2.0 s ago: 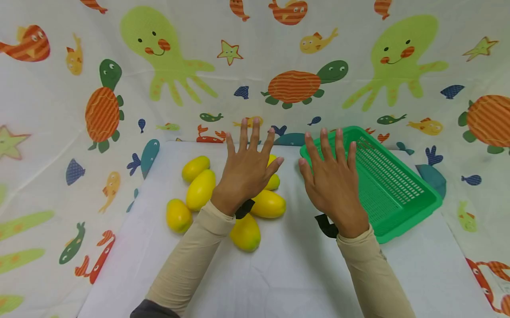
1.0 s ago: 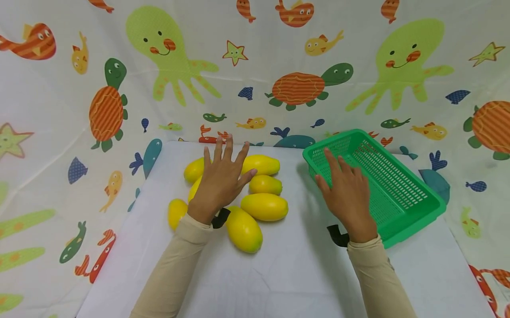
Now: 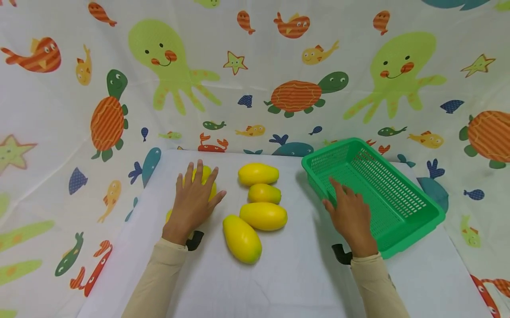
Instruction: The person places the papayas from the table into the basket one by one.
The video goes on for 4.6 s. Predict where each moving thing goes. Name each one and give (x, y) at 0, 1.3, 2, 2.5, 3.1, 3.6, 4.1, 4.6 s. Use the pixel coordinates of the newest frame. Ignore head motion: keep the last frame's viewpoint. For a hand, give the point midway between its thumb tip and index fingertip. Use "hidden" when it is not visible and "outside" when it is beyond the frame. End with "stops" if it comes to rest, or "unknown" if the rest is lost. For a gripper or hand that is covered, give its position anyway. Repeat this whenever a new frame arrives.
green plastic basket: (373, 196) (371, 197) (369, 202) (368, 203) (365, 206) (361, 208) (357, 210) (353, 213)
left hand: (216, 182) (204, 196) unknown
right hand: (323, 191) (326, 202) (331, 215) (334, 220) (338, 227) (339, 232) (339, 238) (340, 247)

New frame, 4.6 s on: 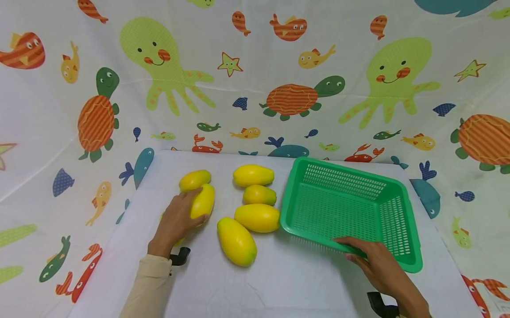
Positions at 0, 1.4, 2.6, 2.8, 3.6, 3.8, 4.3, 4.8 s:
yellow papaya: (202, 204) (202, 204) (200, 204) (201, 203) (216, 195) (223, 193) (243, 193) (268, 193)
left hand: (198, 203) (198, 204) (197, 204) (197, 203) (215, 194) (222, 193) (242, 192) (266, 192)
right hand: (335, 249) (359, 246) (399, 220) stops

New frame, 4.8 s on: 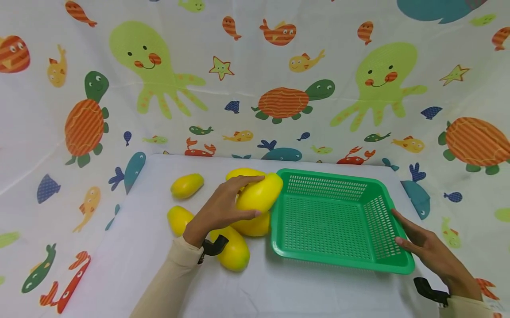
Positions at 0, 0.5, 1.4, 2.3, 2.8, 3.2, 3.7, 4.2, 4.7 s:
yellow papaya: (259, 196) (276, 201) (302, 215) (308, 233) (308, 238) stops
left hand: (258, 195) (274, 201) (300, 216) (304, 235) (305, 240) (304, 242) (303, 243) (305, 241) (308, 237)

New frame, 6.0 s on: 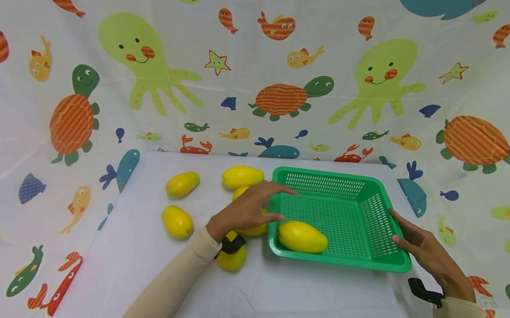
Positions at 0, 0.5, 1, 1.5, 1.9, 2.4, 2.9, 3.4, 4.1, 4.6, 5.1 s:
yellow papaya: (249, 224) (249, 224) (249, 224) (247, 220) (247, 221) (248, 222) (247, 217) (245, 210) (256, 201) (268, 199) (282, 197)
left hand: (286, 208) (269, 200) (255, 210) (248, 218) (247, 221) (246, 221) (244, 217) (240, 210) (250, 201) (262, 198) (276, 196)

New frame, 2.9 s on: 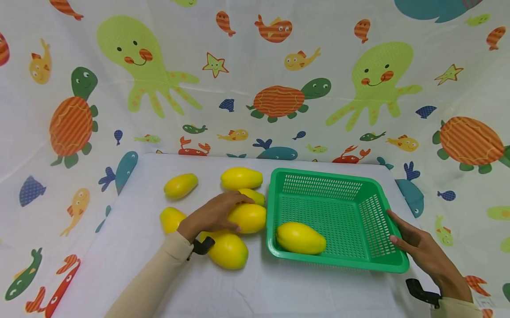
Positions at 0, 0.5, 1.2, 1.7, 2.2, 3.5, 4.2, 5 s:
yellow papaya: (245, 218) (243, 211) (253, 201) (265, 199) (279, 197) (304, 201) (309, 205) (306, 208)
left hand: (242, 218) (238, 211) (248, 202) (261, 199) (274, 197) (301, 200) (306, 204) (304, 209)

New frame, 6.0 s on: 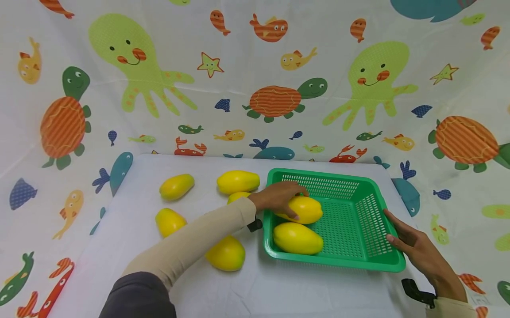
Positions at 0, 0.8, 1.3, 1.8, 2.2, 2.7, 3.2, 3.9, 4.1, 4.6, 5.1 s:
yellow papaya: (238, 183) (238, 183) (238, 183) (238, 183) (238, 183) (238, 183) (238, 183) (241, 182) (241, 182) (244, 174) (257, 167)
left hand: (300, 209) (301, 211) (302, 206) (295, 192) (279, 179) (251, 175) (241, 177) (237, 180) (237, 179) (239, 171) (253, 165)

